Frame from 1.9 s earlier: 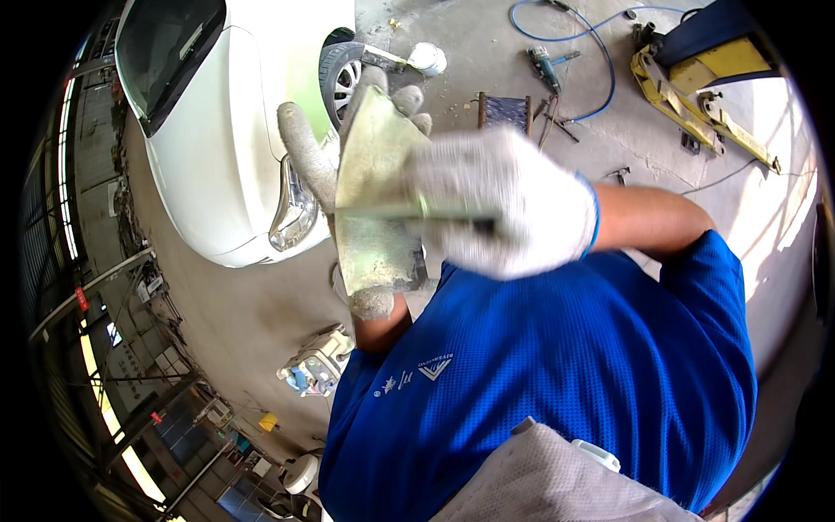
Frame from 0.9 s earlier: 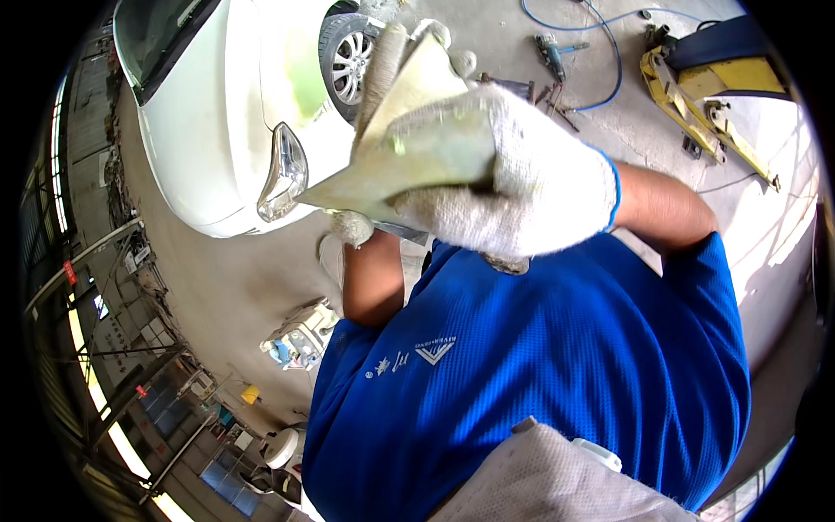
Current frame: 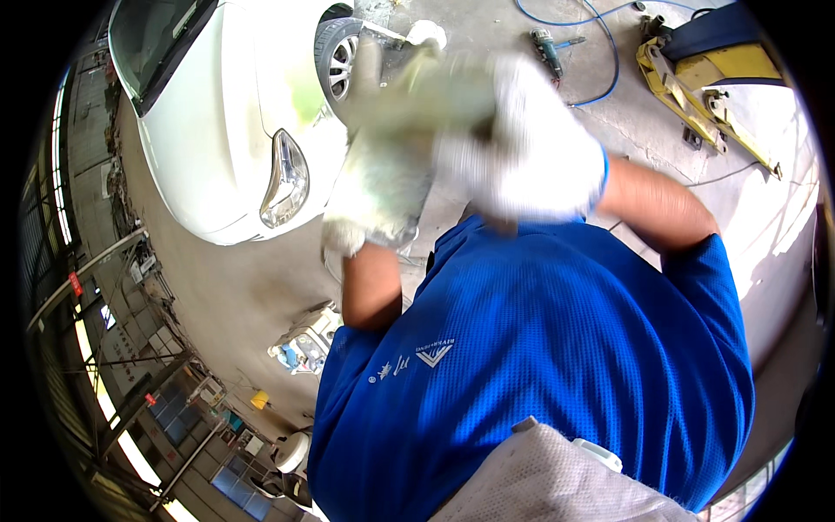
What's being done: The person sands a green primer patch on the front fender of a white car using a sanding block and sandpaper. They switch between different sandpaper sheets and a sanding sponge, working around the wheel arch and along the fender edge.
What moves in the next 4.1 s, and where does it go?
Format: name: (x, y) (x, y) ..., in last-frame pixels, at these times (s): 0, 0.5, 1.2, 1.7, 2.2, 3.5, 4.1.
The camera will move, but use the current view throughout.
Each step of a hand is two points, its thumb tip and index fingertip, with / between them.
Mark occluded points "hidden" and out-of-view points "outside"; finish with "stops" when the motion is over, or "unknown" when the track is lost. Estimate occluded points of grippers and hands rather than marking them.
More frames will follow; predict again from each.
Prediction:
triangular putty knife with wooden handle: (437, 107) (415, 115) (411, 97) (443, 51) (481, 6) (591, 71) (485, 204)
rectangular metal filler spreader: (382, 176) (366, 146) (371, 99) (357, 108) (396, 108) (478, 130) (457, 230)
left hand: (286, 132)/(387, 28) (313, 79)/(380, 25) (322, 56)/outside (327, 36)/outside (442, 72)/(303, 21) (474, 113)/(490, 83) (528, 204)/(509, 154)
right hand: (427, 132)/(394, 100) (422, 119)/(399, 99) (405, 107)/(388, 93) (432, 84)/(415, 76) (468, 101)/(433, 53) (615, 81)/(550, 46) (507, 211)/(484, 201)

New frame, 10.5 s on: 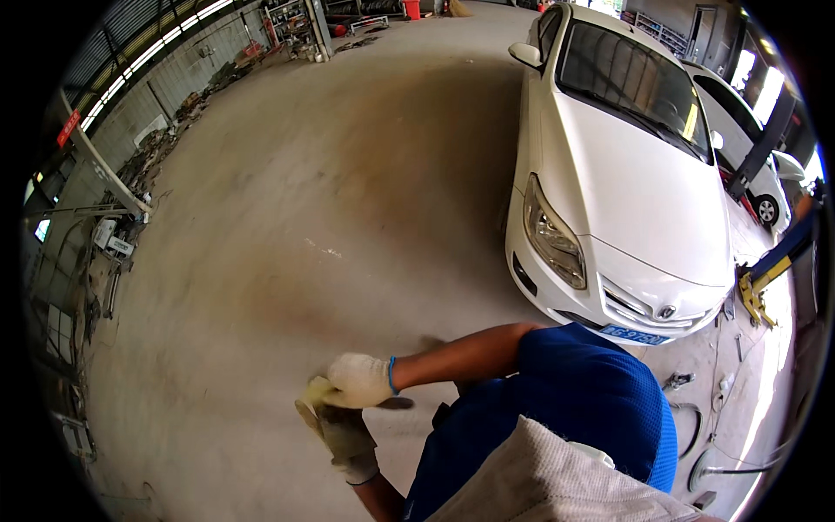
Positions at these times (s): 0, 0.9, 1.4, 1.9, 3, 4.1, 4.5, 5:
triangular putty knife with wooden handle: (320, 394) (298, 357) (329, 435) outside outside outside outside outside
rectangular metal filler spreader: (337, 424) (299, 399) (337, 480) outside outside outside outside outside
left hand: (317, 425)/(312, 397) (264, 424)/(281, 405) (365, 463)/(365, 455) outside/(487, 513) outside outside outside outside
right hand: (335, 414)/(316, 414) (293, 356)/(292, 365) (320, 423)/(319, 429) (410, 512)/outside outside outside outside outside

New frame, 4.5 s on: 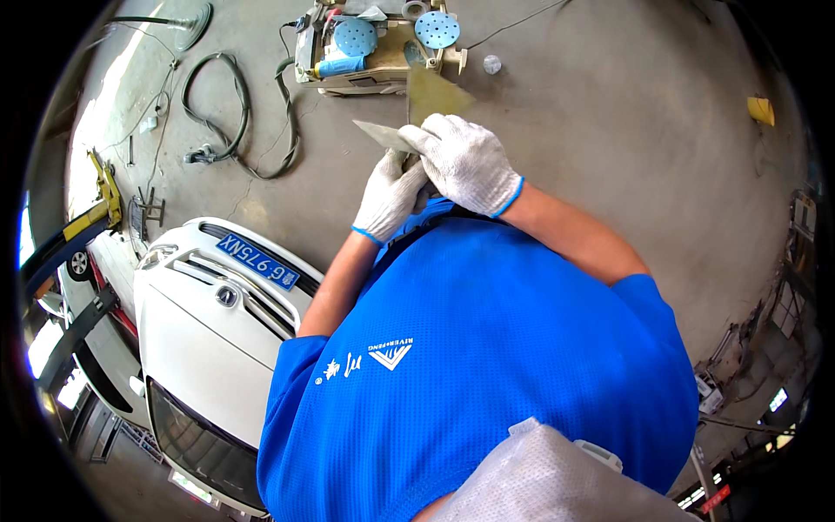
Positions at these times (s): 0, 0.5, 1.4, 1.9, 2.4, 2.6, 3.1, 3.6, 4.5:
triangular putty knife with wooden handle: (431, 98) (433, 104) (510, 100) (472, 67) (459, 104) (478, 90) (480, 113) (473, 89) (530, 82)
rectangular metal filler spreader: (389, 136) (510, 119) (472, 150) (564, 67) (596, 65) (449, 128) (534, 70) (544, 119) (584, 80)
left hand: (426, 160)/(424, 144) (415, 168)/(410, 139) (484, 161)/(471, 138) (465, 143)/(452, 126) (464, 173)/(457, 168) (479, 175)/(474, 163) (471, 181)/(462, 153) (462, 164)/(449, 125) (524, 143)/(514, 152)
right hand: (442, 125)/(430, 112) (519, 115)/(505, 91) (519, 140)/(515, 129) (551, 82)/(545, 75) (590, 81)/(579, 62) (512, 125)/(505, 116) (541, 83)/(534, 69) (565, 119)/(547, 98) (583, 101)/(577, 93)

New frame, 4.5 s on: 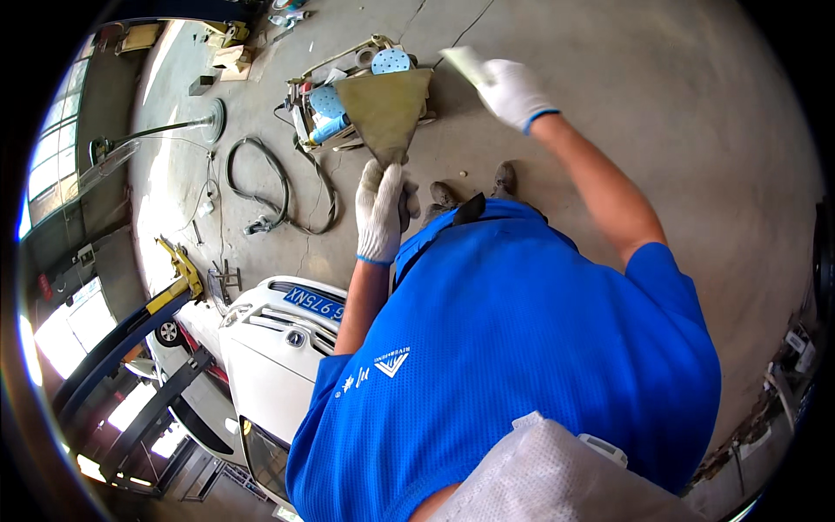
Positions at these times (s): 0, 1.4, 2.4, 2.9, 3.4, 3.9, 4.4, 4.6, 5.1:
triangular putty knife with wooden handle: (385, 111) (329, 176) (256, 208) (274, 132) (221, 143) (267, 132) (308, 169) (314, 168) (309, 184)
rectangular metal filler spreader: (467, 65) (381, 86) (346, 201) (298, 95) (301, 105) (271, 147) (305, 183) (311, 183) (307, 197)
dark teal sanding block: (381, 96) (381, 96) (381, 96) (381, 96) (381, 96) (388, 98) (393, 99) (395, 96) (352, 64)
left hand: (402, 165)/(406, 174) (362, 218)/(358, 202) (277, 214)/(283, 218) (286, 145)/(296, 142) (236, 147)/(245, 147) (275, 153)/(278, 139) (307, 183)/(316, 180) (314, 184)/(323, 180) (311, 197)/(319, 192)
right hand: (476, 86)/(471, 81) (393, 99)/(387, 85) (344, 182)/(354, 181) (301, 98)/(310, 100) (297, 107)/(305, 109) (277, 125)/(286, 122) (396, 103)/(410, 94) (396, 105)/(411, 87) (356, 67)/(356, 60)

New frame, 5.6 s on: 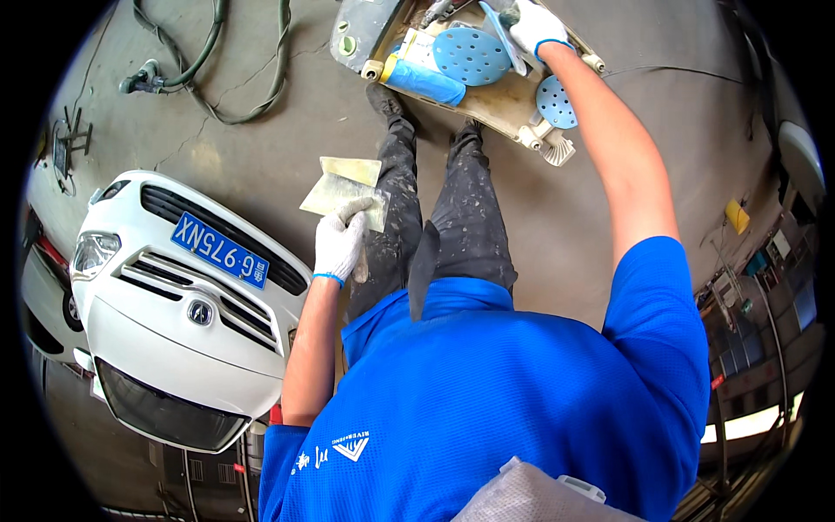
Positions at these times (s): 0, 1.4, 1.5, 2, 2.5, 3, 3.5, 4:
triangular putty knife with wooden handle: (352, 174) (652, 255) (667, 277) (605, 330) (609, 432) (651, 397) (596, 401) (565, 403)
rectangular metal filler spreader: (343, 201) (590, 298) (590, 325) (494, 358) (449, 448) (503, 432) (523, 414) (549, 397)
dark teal sanding block: (509, 17) (719, 316) (714, 341) (606, 422) (582, 478) (611, 475) (640, 472) (652, 493)
gray square sanding sponge: (502, 37) (629, 334) (632, 358) (561, 419) (532, 504) (572, 482) (577, 464) (601, 445)
left hand: (361, 217)/(371, 206) (616, 311)/(595, 277) (619, 328)/(604, 294) (562, 364)/(562, 313) (552, 428)/(561, 369) (582, 421)/(587, 354) (596, 411)/(590, 354) (604, 412)/(588, 359)
right hand: (517, 22)/(516, 3) (731, 300)/(720, 266) (722, 335)/(717, 291) (594, 405)/(609, 390) (579, 465)/(597, 464) (603, 461)/(614, 478) (627, 459)/(644, 470) (637, 481)/(649, 497)

